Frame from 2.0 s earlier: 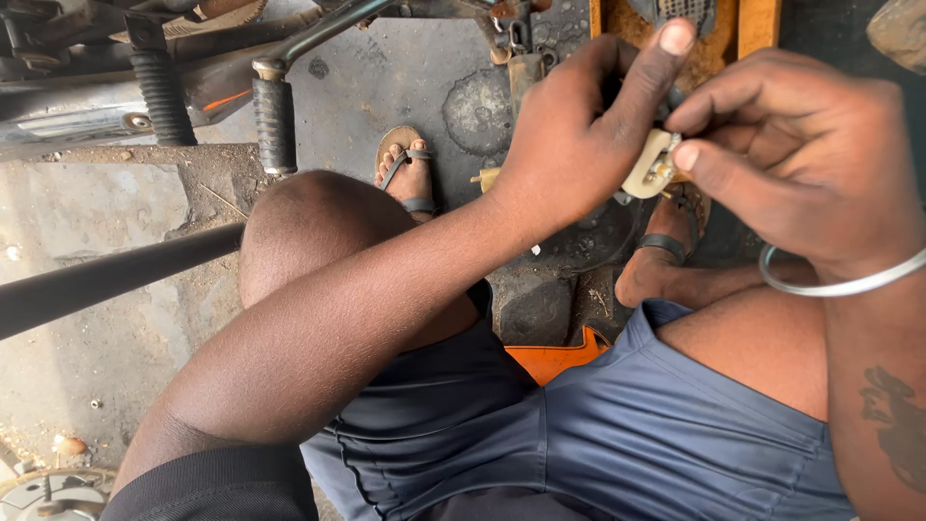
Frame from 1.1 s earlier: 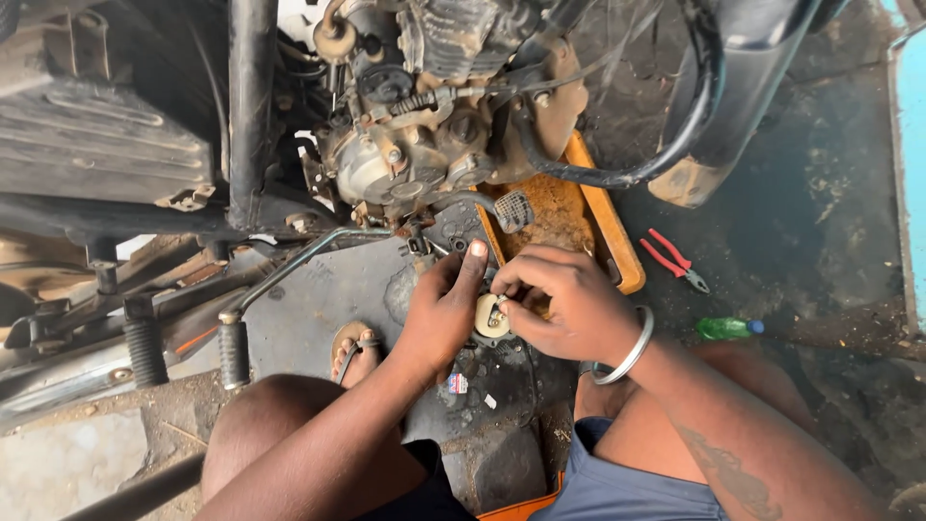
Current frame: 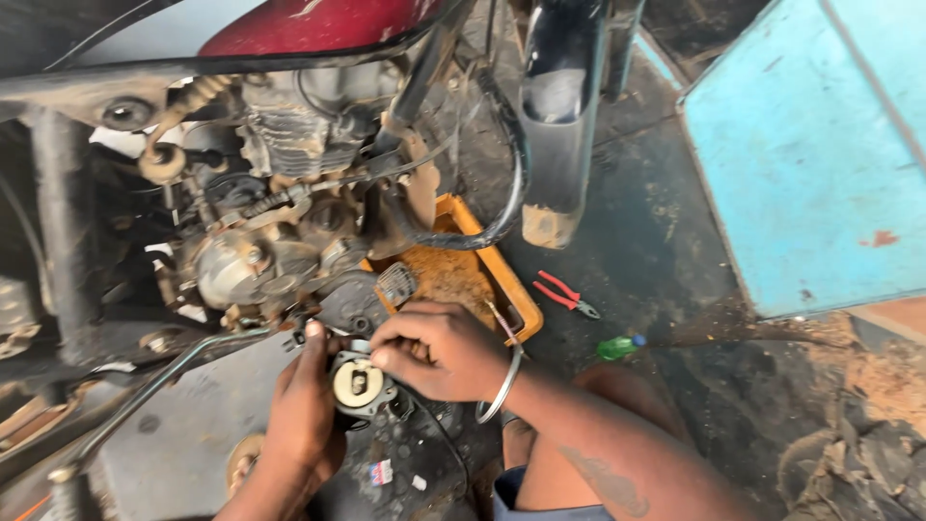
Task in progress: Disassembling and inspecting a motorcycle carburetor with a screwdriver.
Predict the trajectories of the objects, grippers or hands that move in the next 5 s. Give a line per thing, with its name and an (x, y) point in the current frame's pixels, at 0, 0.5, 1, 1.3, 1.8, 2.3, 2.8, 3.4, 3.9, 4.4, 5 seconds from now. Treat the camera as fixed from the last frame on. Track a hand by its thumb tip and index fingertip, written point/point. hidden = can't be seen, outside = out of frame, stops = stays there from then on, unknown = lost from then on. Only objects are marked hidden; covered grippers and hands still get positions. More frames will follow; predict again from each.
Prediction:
grey carburetor with cream float: (359, 379) (359, 351) (362, 368) (361, 377) (353, 385) (352, 392) (360, 390) (363, 389) (381, 391) (374, 386) (371, 391)
left hand: (311, 325)/(357, 345) (306, 321)/(354, 320) (297, 325)/(361, 325) (309, 321)/(375, 328) (308, 324)/(371, 324) (322, 330)/(369, 338) (329, 328)/(363, 343) (331, 329)/(363, 344) (360, 331)/(368, 356) (351, 334)/(352, 363) (343, 328)/(369, 365)
right hand: (382, 360)/(378, 347) (356, 408)/(362, 304) (366, 415)/(366, 319) (363, 428)/(348, 334) (361, 443)/(318, 337) (353, 385)/(335, 358) (363, 384)/(350, 368) (371, 384)/(361, 363) (390, 394)/(383, 370) (390, 386)/(380, 362) (383, 389)/(370, 372)

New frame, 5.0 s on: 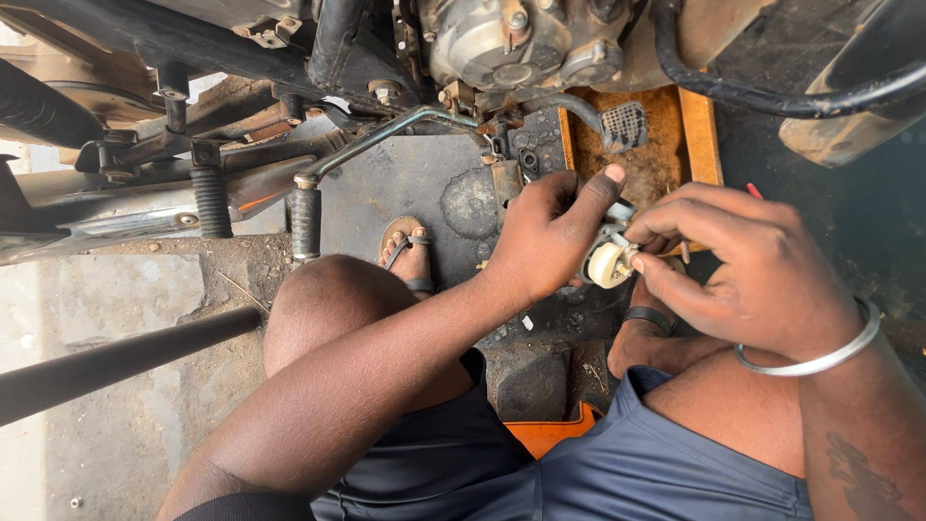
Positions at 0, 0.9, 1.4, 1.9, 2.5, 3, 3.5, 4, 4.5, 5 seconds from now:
grey carburetor with cream float: (609, 255) (610, 251) (602, 240) (592, 234) (594, 247) (601, 244) (611, 225) (610, 220) (611, 222) (603, 234)
left hand: (615, 170)/(596, 226) (620, 176)/(583, 219) (604, 157)/(602, 206) (595, 152)/(623, 184) (610, 161)/(627, 207) (605, 162)/(629, 204) (603, 169)/(593, 196) (605, 166)/(591, 195) (605, 170)/(592, 198) (584, 155)/(618, 187)
right hand: (637, 260)/(635, 235) (631, 262)/(635, 235) (658, 237)/(655, 213) (651, 260)/(644, 241) (642, 272)/(646, 253) (645, 264)/(649, 245) (637, 239)/(649, 213) (625, 232)/(647, 211) (626, 233)/(647, 213) (660, 230)/(658, 213)

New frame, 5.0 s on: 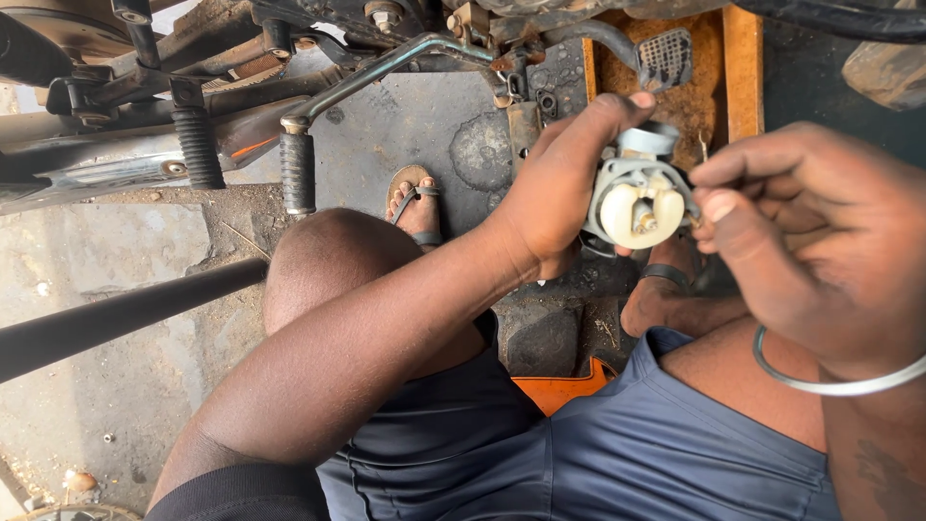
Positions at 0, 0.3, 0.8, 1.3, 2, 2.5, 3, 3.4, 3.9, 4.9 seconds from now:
grey carburetor with cream float: (639, 195) (621, 194) (591, 190) (589, 197) (608, 200) (609, 203) (614, 210) (611, 210) (605, 210) (609, 200)
left hand: (626, 101)/(661, 141) (605, 103)/(649, 108) (586, 101)/(602, 139) (589, 110)/(604, 135) (607, 112)/(614, 144) (614, 114)/(615, 146) (613, 118)/(621, 157) (613, 122)/(619, 158) (608, 125)/(608, 155) (607, 115)/(622, 147)
right hand: (715, 191)/(713, 170) (750, 156)/(746, 146) outside outside outside outside outside outside outside outside

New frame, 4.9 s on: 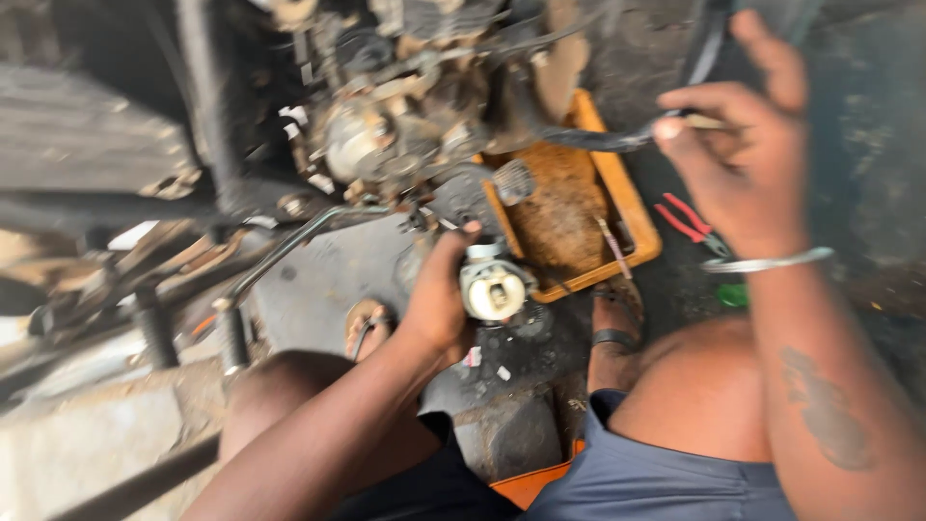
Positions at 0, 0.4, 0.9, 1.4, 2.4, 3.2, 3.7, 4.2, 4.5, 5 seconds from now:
yellow-handled screwdriver: hidden hidden hidden hidden hidden hidden hidden hidden (650, 181) (556, 261)
left hand: (467, 227)/(491, 244) (471, 232)/(508, 250) (478, 236)/(519, 250) (480, 236)/(518, 250) (476, 231)/(508, 246) (464, 237)/(501, 248) (456, 232)/(498, 249) (462, 222)/(501, 240) stops
right hand: (669, 120)/(672, 112) (669, 112)/(678, 97) (665, 115)/(677, 102) (665, 111)/(678, 100) (660, 104)/(663, 92) (715, 107)/(729, 68) unknown

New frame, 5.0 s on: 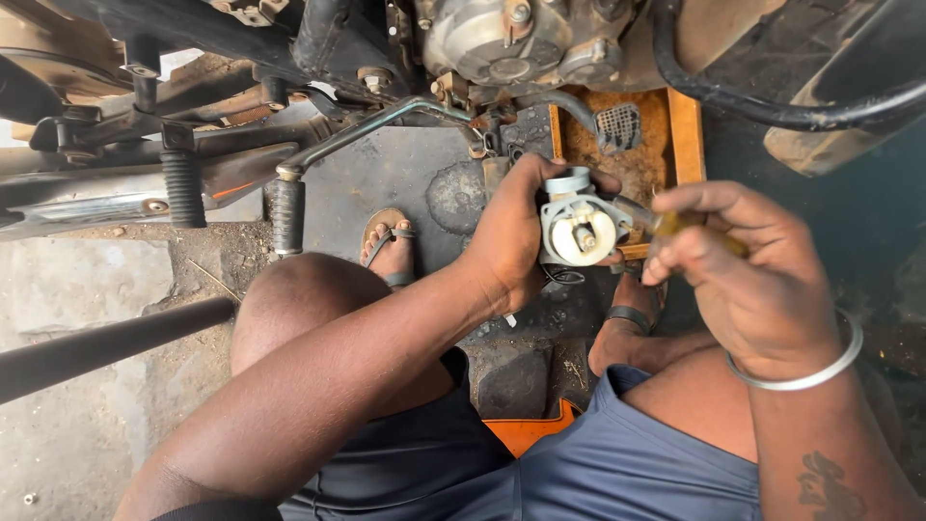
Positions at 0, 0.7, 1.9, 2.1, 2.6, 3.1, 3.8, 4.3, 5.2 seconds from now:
grey carburetor with cream float: (582, 227) (602, 254) (646, 268) (644, 269) (649, 275) (648, 273) stops
yellow-handled screwdriver: (686, 232) (717, 189) (712, 353) (709, 350) (711, 349) (713, 347) (716, 339) stops
left hand: (556, 161)/(613, 186) (587, 193)/(638, 198) (628, 292)/(668, 245) (630, 294)/(674, 242) (630, 310)/(680, 241) (631, 304)/(674, 244) (640, 290)/(681, 234) (636, 289)/(674, 236) (631, 284)/(669, 234)
right hand: (698, 239)/(678, 201) (721, 195)/(698, 177) (683, 356)/(698, 313) (680, 355)/(696, 312) (681, 380)/(688, 337) (677, 379)/(686, 336) (676, 363)/(688, 339) (674, 358)/(686, 337) (672, 353)/(670, 331)

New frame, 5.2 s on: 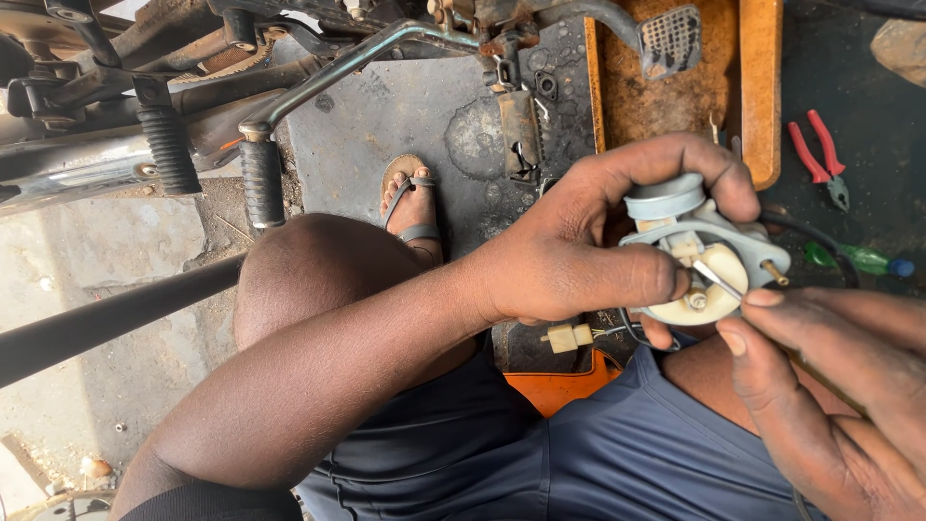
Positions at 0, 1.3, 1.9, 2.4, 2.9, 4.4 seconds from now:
grey carburetor with cream float: (694, 255) (696, 247) (702, 220) (700, 211) (700, 207) (686, 178)
yellow-handled screwdriver: (786, 344) (778, 336) (786, 363) (780, 355) (781, 349) hidden
left hand: (674, 279)/(733, 209) (682, 274)/(728, 207) (687, 227)/(692, 203) (683, 235)/(700, 184) (661, 212)/(678, 165) (661, 175)/(667, 141)
right hand: (723, 359)/(724, 332) (727, 346)/(736, 322) (740, 339)/(769, 297) (729, 337)/(760, 290) (737, 327)/(766, 293) unknown

